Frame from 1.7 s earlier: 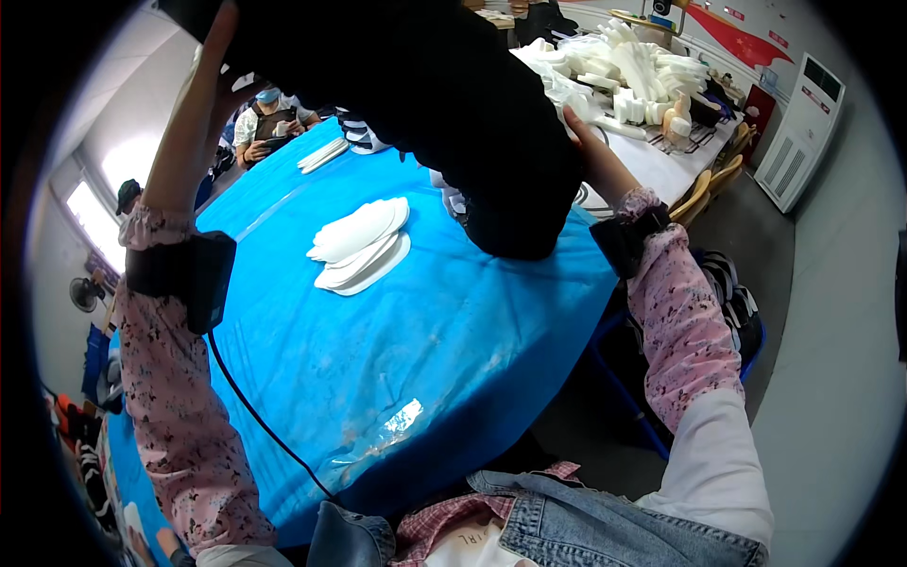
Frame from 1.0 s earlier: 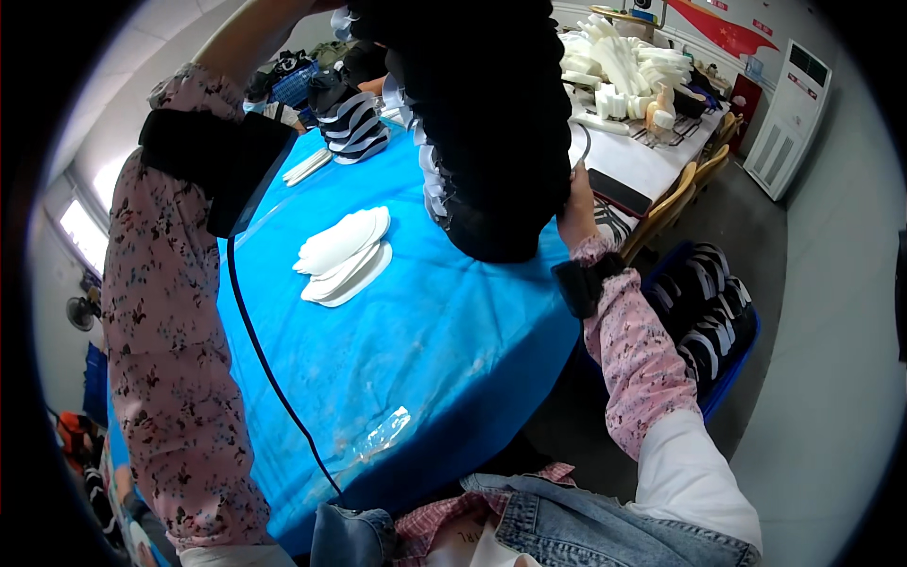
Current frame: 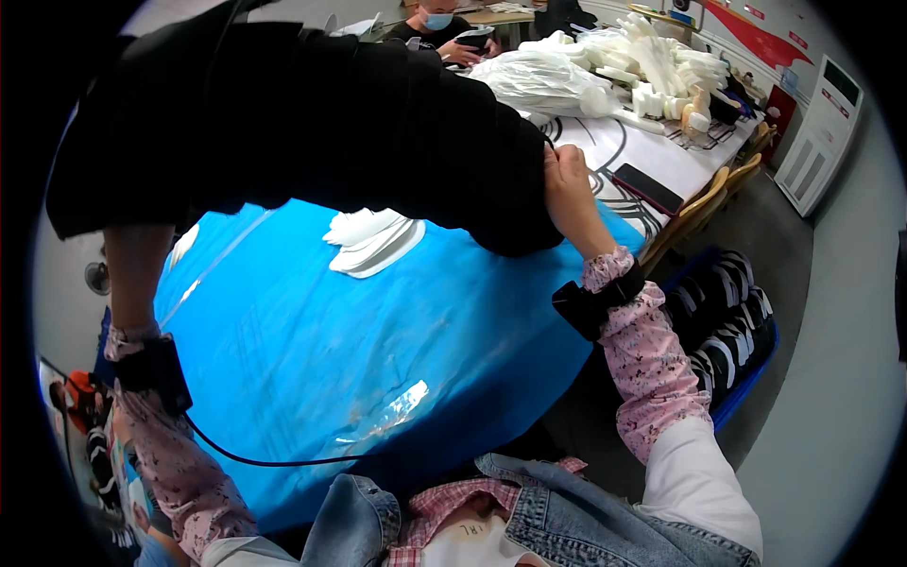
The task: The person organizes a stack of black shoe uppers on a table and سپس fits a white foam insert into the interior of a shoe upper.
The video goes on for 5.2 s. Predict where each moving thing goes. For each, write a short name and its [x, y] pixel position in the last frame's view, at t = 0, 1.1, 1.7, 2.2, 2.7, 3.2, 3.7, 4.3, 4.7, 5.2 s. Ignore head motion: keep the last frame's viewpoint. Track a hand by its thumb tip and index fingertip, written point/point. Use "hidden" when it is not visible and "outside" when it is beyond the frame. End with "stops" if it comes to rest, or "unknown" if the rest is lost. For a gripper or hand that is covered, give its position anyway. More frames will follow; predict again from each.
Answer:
long stack of black shoe uppers: [319, 120] [365, 304] [378, 283] [361, 298] [377, 284] [356, 285] [341, 305] [316, 320] [333, 315] [325, 313]
left hand: [101, 194]/[138, 137] [214, 464]/[227, 440] [219, 426]/[232, 417] [238, 383]/[214, 361] [444, 323]/[421, 224] [432, 328]/[416, 232] [245, 401]/[214, 382] [214, 425]/[228, 410] [219, 422]/[232, 406] [212, 417]/[221, 401]
right hand: [538, 152]/[547, 160] [554, 176]/[554, 176] [526, 221]/[516, 209] [540, 226]/[535, 212] [533, 224]/[533, 210] [482, 257]/[478, 239] [516, 255]/[516, 239] [335, 358]/[305, 322] [302, 358]/[271, 340] [313, 371]/[256, 339]

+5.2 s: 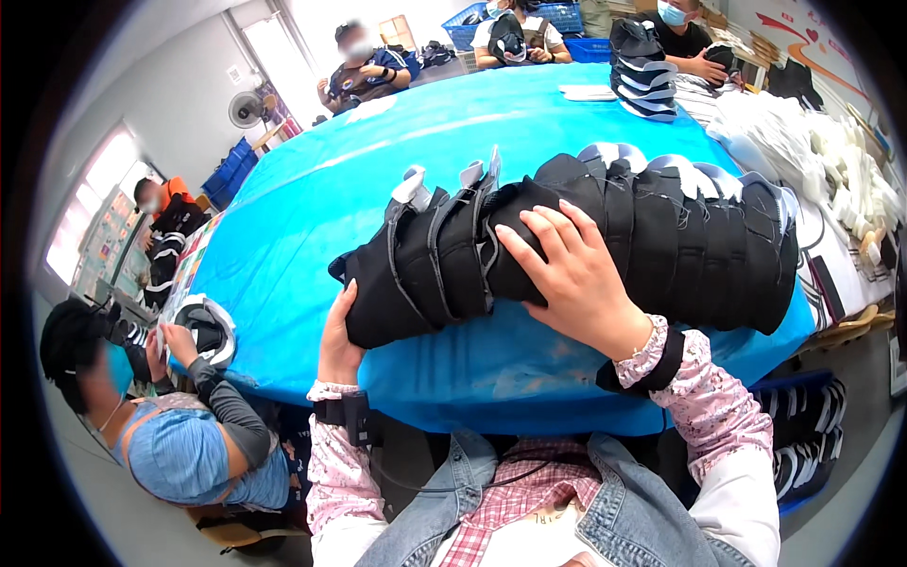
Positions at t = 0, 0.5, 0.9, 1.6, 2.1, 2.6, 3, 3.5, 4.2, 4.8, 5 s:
long stack of black shoe uppers: [574, 248] [586, 251] [586, 256] [570, 256] [572, 253] [589, 253] [591, 256] [594, 255] [746, 260] [838, 390] [791, 395]
left hand: [352, 283]/[371, 272] [365, 284]/[387, 272] [366, 313]/[395, 302] [396, 314]/[423, 305] [417, 290]/[446, 285] [443, 294]/[469, 292] [427, 295]/[454, 293] [440, 302]/[464, 302] [437, 273]/[457, 261] [762, 454]/[735, 464] [723, 453]/[704, 445]
right hand: [533, 297]/[506, 231] [548, 324]/[525, 271] [535, 324]/[504, 279] [539, 325]/[510, 273] [549, 329]/[537, 259] [568, 315]/[567, 244] [810, 286]/[826, 269] [775, 248]/[758, 250] [895, 351]/[891, 327] unknown

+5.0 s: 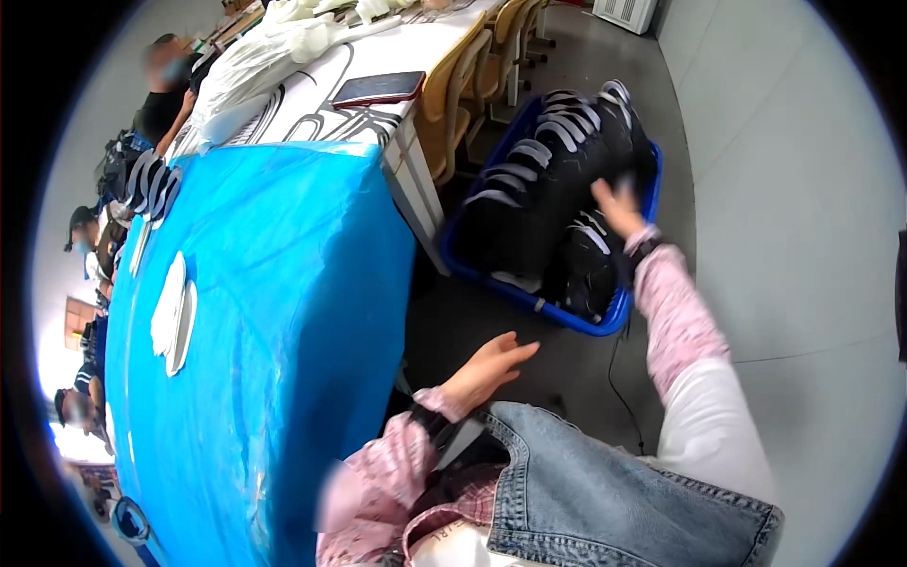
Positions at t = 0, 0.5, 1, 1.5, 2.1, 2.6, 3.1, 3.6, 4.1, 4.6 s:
long stack of black shoe uppers: [556, 177] [567, 178] [550, 176] [570, 182] [551, 183] [550, 187] [261, 324] stops
left hand: [532, 344]/[517, 341] [375, 362]/[396, 346] [286, 407]/[251, 362] [295, 429]/[272, 370] unknown
right hand: [598, 183]/[622, 183] [506, 290]/[516, 252] [539, 218]/[548, 213] [657, 158]/[668, 171] [577, 130]/[605, 117] [588, 164]/[614, 156] [589, 208]/[601, 195] [526, 97]/[526, 73] [186, 288]/[172, 281] [194, 431]/[198, 435]

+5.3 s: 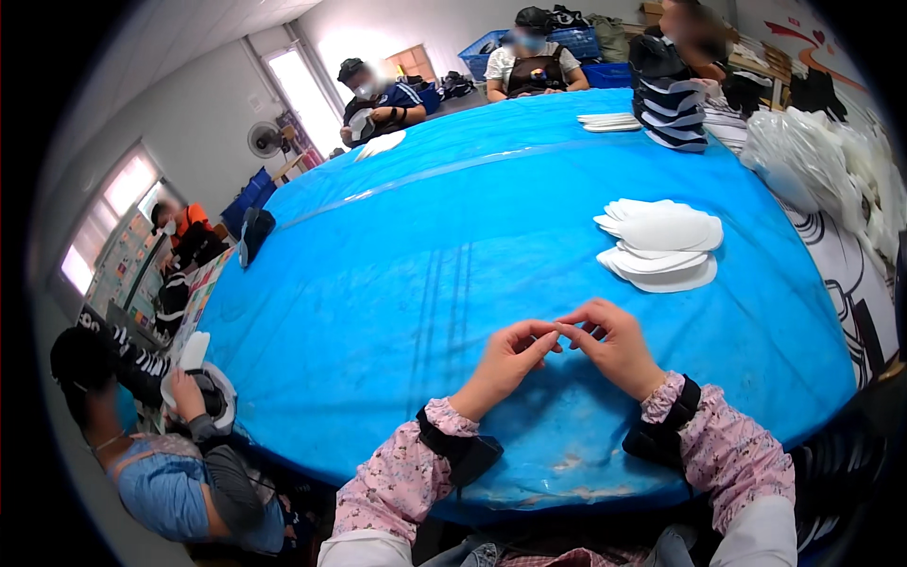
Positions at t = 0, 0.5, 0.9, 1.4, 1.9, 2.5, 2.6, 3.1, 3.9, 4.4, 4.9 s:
left hand: [554, 337]/[562, 332] [536, 330]/[551, 325] [546, 341]/[550, 348] [544, 332]/[549, 338] [529, 321]/[537, 334] [548, 343]/[557, 347] [551, 344]/[556, 351] [550, 337]/[556, 347] [549, 337]/[559, 338] [552, 339]/[565, 339] [548, 333]/[551, 335]
right hand: [568, 330]/[564, 323] [554, 334]/[555, 351] [551, 350]/[555, 370] [551, 346]/[558, 371] [552, 350]/[559, 371] [554, 348]/[554, 370] [554, 350]/[554, 372] [552, 349]/[554, 372] [560, 336]/[558, 371] [561, 337]/[556, 367] [557, 343]/[563, 361]

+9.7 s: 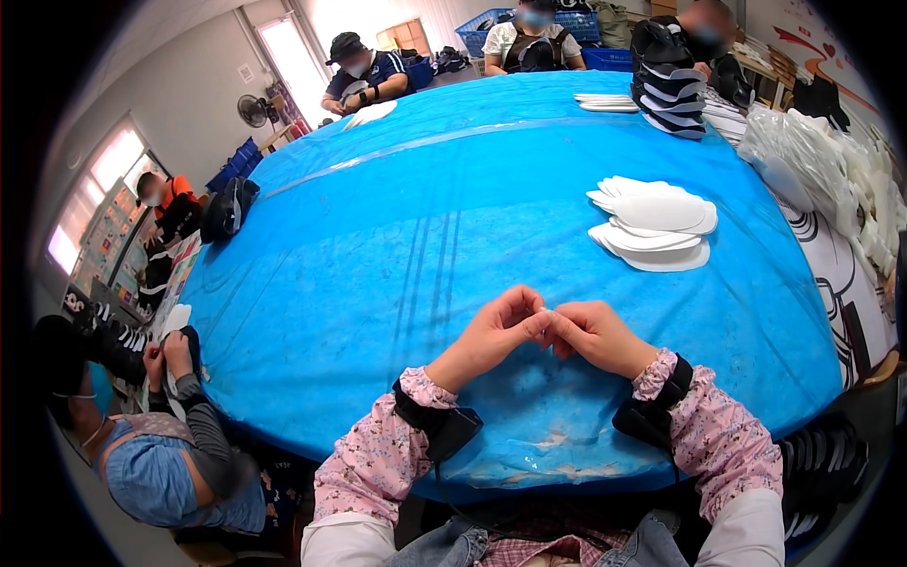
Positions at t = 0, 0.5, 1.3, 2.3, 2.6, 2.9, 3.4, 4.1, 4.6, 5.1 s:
black shoe upper with gray rim: hidden hidden [320, 147] [320, 147] [379, 164] [378, 164] [406, 174] [541, 144] [490, 160] [428, 252]
left hand: [545, 318]/[542, 317] [546, 315]/[542, 317] [546, 316]/[543, 319] [444, 246]/[430, 224] [397, 214]/[384, 192] [378, 205]/[358, 190] [425, 204]/[427, 193] [492, 198]/[454, 179] [437, 204]/[447, 198] [387, 247]/[370, 216]
right hand: [549, 320]/[547, 342] [549, 317]/[545, 342] [550, 317]/[545, 342] [646, 252]/[666, 215] [642, 253]/[655, 218] [640, 254]/[653, 219] [645, 246]/[655, 218] [647, 245]/[655, 219] [642, 242]/[650, 216] [608, 245]/[605, 215]

